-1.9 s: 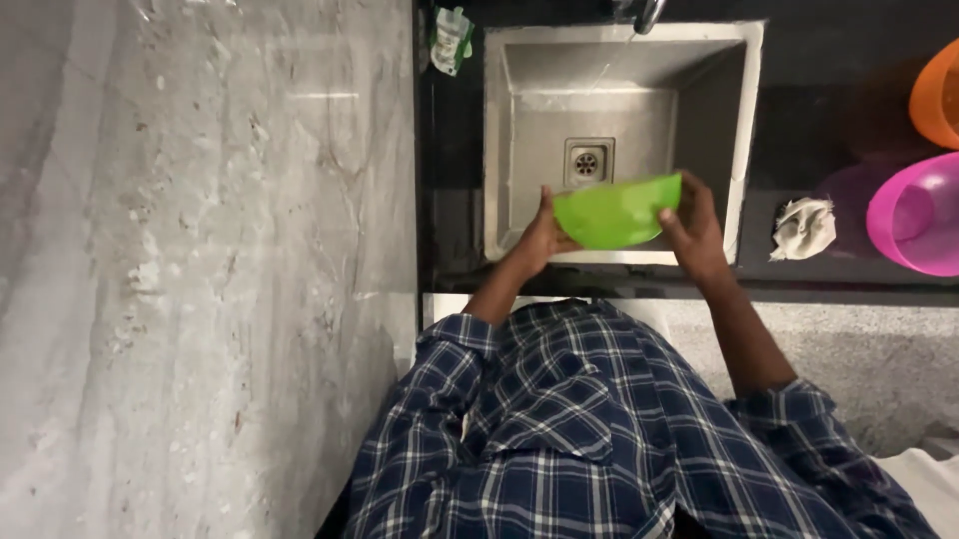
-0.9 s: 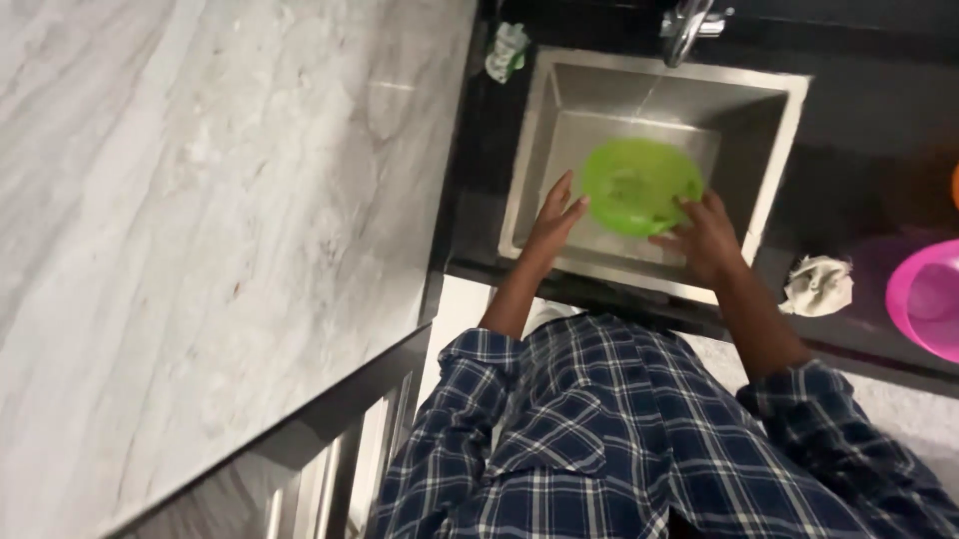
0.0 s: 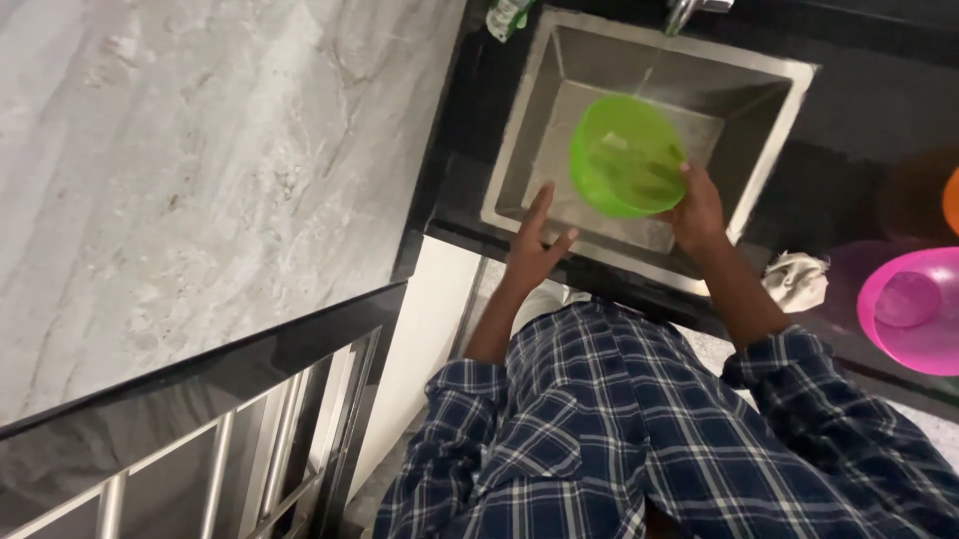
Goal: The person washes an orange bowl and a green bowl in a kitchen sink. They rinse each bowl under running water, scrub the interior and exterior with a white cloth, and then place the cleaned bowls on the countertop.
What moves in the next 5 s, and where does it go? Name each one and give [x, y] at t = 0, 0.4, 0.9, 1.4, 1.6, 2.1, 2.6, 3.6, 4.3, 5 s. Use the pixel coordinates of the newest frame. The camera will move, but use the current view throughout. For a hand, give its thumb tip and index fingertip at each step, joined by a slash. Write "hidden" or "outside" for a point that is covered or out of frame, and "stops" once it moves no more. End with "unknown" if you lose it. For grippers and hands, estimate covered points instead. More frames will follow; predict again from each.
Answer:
green plastic bowl: [628, 156] [640, 203] [628, 180] [612, 179] [613, 179] [610, 194] [583, 179] [572, 176] [573, 191] [613, 192]
green and white soap packet: [508, 16] [508, 16] [508, 16] [508, 16] [508, 16] [487, 2] [483, 51] [485, 65] stops
left hand: [576, 233]/[551, 184] [574, 213]/[576, 200] [580, 206]/[563, 165] [540, 140]/[549, 119] [508, 92]/[505, 58] [516, 68]/[488, 24] [507, 104]/[491, 70] [533, 180]/[524, 169] [535, 190]/[531, 174] [579, 188]/[571, 157]
right hand: [686, 166]/[674, 148] [726, 184]/[702, 188] [694, 185]/[680, 169] [666, 194]/[642, 184] [659, 199]/[639, 201] [657, 213]/[637, 206] [634, 188]/[627, 180] [480, 111]/[492, 60] [515, 84]/[524, 46] [554, 247]/[566, 207]

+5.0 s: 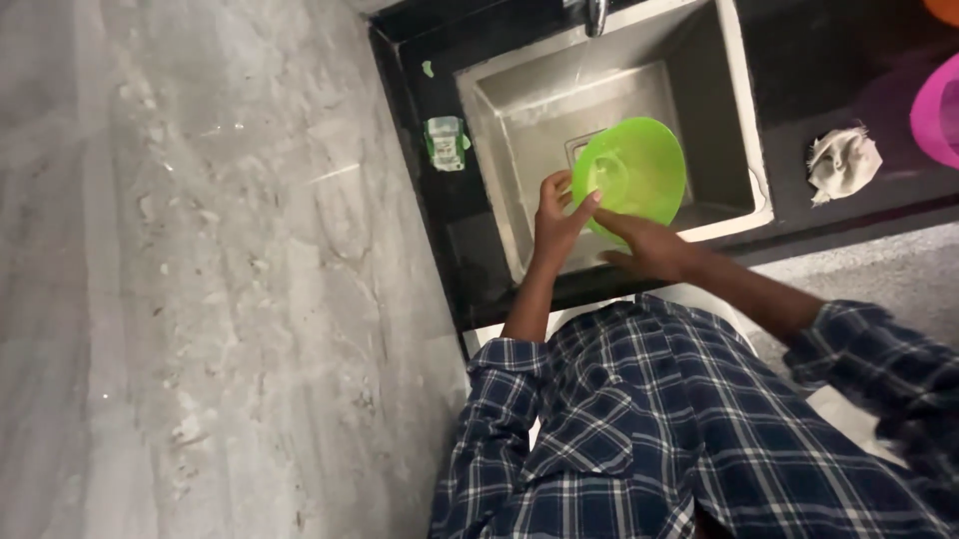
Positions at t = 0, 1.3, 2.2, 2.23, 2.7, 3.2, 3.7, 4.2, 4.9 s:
green plastic bowl: [629, 180] [632, 178] [616, 141] [614, 138] [604, 75] [578, 71] [635, 174] [643, 184] [640, 185]
left hand: [594, 195]/[569, 169] [585, 183]/[568, 163] [602, 166]/[562, 125] [601, 160]/[562, 120] [580, 105]/[547, 73] [523, 103]/[555, 105] [531, 173]/[556, 163] [577, 183]/[579, 184] [606, 206]/[581, 182]
right hand: [604, 261]/[592, 217] [695, 203]/[689, 148] [668, 158]/[644, 171] [665, 155]/[641, 166] [653, 70]/[639, 76] [602, 85]/[621, 32] [671, 185]/[659, 171] [667, 212]/[658, 195] [806, 208]/[820, 163]

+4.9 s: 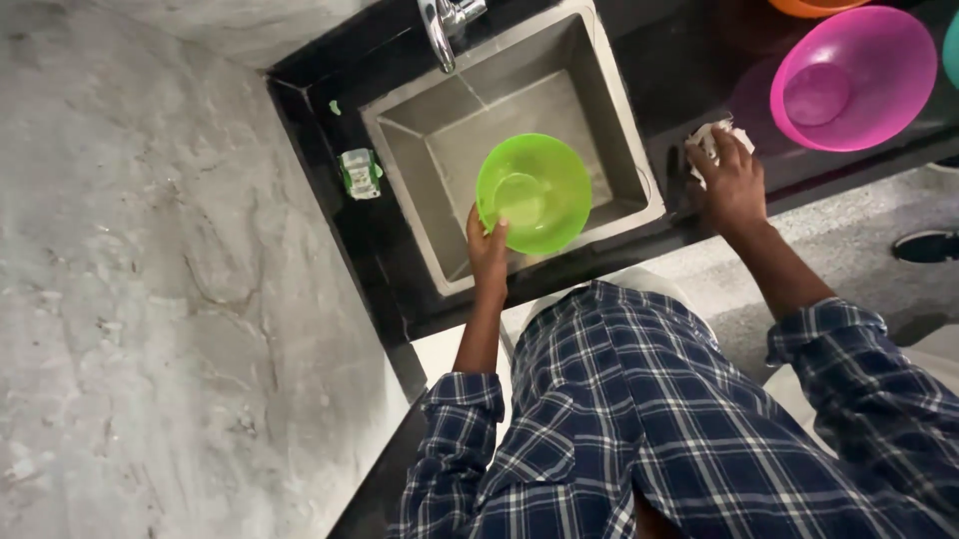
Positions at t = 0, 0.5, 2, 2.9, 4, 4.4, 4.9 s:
green plastic bowl: [533, 193] [556, 204] [511, 221] [520, 230] [511, 201] [530, 217] [539, 223]
white cloth: [718, 147] [665, 162] hidden [506, 271] [530, 225] [515, 250] [524, 242]
left hand: [504, 219]/[482, 199] [524, 231]/[506, 212] [478, 250]/[463, 220] [474, 247]/[464, 224] [488, 232]/[466, 215] [491, 234]/[480, 215] [493, 235]/[492, 223]
right hand: [690, 189]/[688, 147] [698, 146]/[683, 140] [546, 255]/[530, 261] [510, 306]/[483, 278] [514, 260]/[510, 246] [498, 274]/[479, 251] [496, 240]/[485, 231]

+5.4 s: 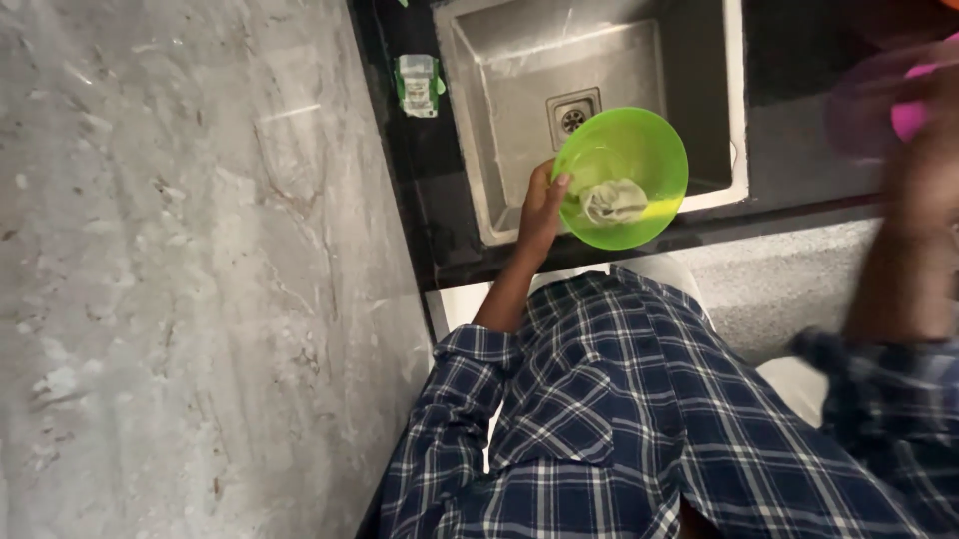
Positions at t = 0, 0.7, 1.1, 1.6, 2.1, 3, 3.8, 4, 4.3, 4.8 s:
green plastic bowl: [619, 178] [628, 184] [623, 186] [644, 189] [645, 188] [628, 190] [625, 136] [637, 170] [623, 161] [620, 158]
white cloth: [613, 201] [600, 198] [615, 199] [627, 159] [632, 157] [688, 153] [655, 184] [688, 157] [645, 167] [628, 139]
left hand: [561, 177]/[562, 161] [578, 180]/[573, 157] [571, 179]/[569, 157] [605, 190]/[581, 146] [608, 191]/[590, 146] [572, 182]/[564, 152] [605, 156]/[614, 134] [627, 180]/[629, 149] [614, 176]/[616, 146] [616, 198]/[615, 157]
right hand: [756, 195]/[731, 128] [614, 212]/[596, 200] [630, 209]/[613, 198] [636, 157]/[640, 136] [637, 159]/[646, 134] [681, 170]/[691, 145] [664, 207]/[667, 170] [702, 168]/[700, 125] [640, 202]/[639, 159] [640, 148]/[629, 116]

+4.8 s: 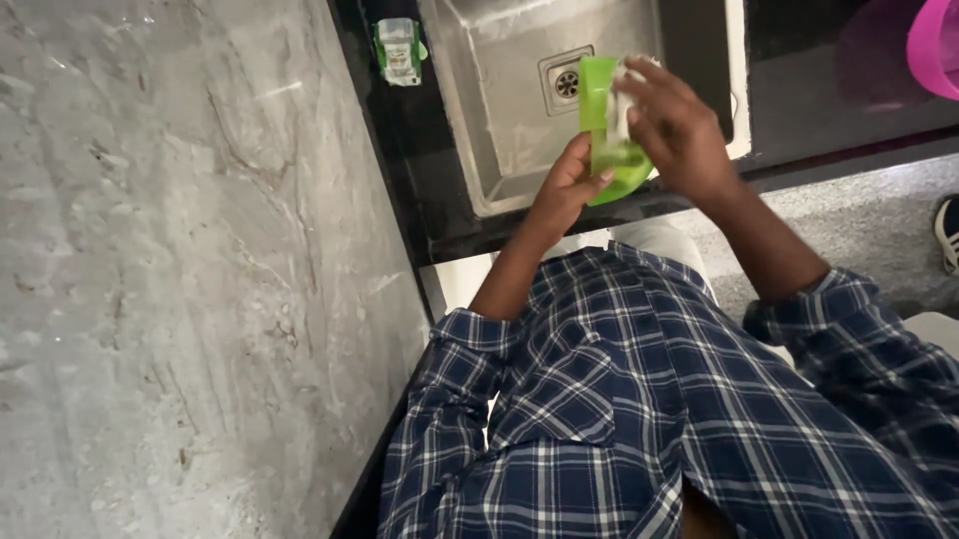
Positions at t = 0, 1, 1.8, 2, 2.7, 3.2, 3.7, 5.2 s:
green plastic bowl: [614, 130] [630, 152] [645, 158] [628, 148] [627, 121] [606, 111] [643, 140] [658, 149]
white cloth: [619, 108] [646, 93] [683, 94] [627, 129] [694, 111] [674, 84] [726, 110] [625, 125]
left hand: [610, 172]/[609, 129] [604, 204]/[607, 145] [623, 203]/[624, 150] [616, 195]/[611, 143] [600, 170]/[590, 118] [569, 149]/[566, 111] [556, 146]/[574, 116] [591, 165]/[592, 136]
right hand: [631, 117]/[619, 84] [650, 93]/[636, 73] [697, 101]/[684, 79] [642, 156]/[620, 139] [703, 113]/[692, 84] [676, 118]/[670, 79] [755, 103]/[681, 96] [633, 165]/[627, 119]

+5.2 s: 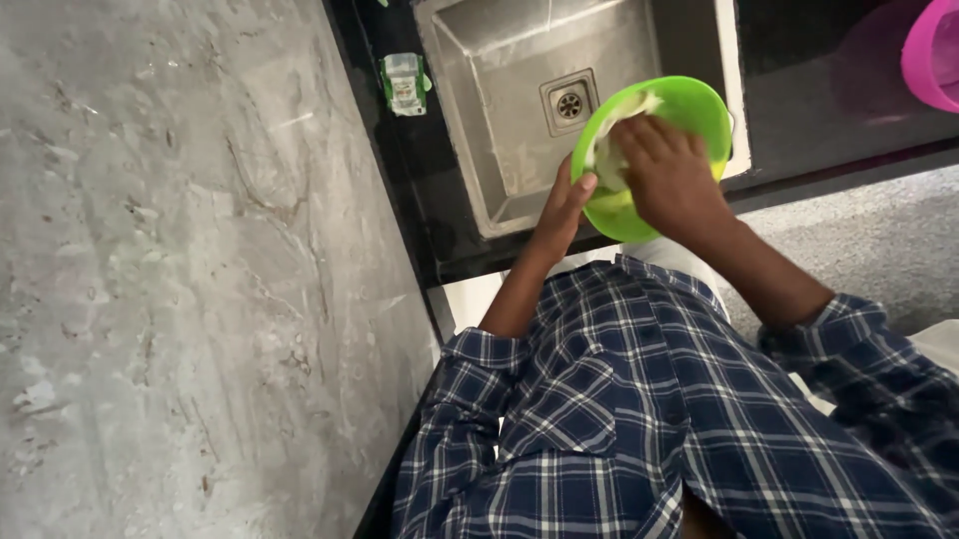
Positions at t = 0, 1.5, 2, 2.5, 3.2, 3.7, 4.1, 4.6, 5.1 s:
green plastic bowl: [652, 157] [642, 164] [635, 175] [648, 170] [648, 161] [656, 148] [662, 161] [555, 132] [511, 72]
white cloth: [616, 138] [600, 177] [643, 166] [635, 168] [636, 149] [627, 173] [634, 151] [732, 116] [764, 108]
left hand: [587, 177]/[587, 148] [579, 179]/[581, 157] [573, 184]/[575, 158] [577, 179]/[584, 151] [578, 176]/[571, 147] [581, 176]/[577, 139] [593, 178]/[583, 138] [504, 172]/[509, 155] [470, 121]/[462, 100]
right hand: [627, 176]/[617, 132] [611, 222]/[596, 182] [664, 178]/[666, 164] [649, 200]/[645, 153] [642, 173]/[632, 130] [643, 197]/[622, 167] [674, 177]/[645, 155] [746, 103]/[742, 108] [775, 113]/[778, 102]

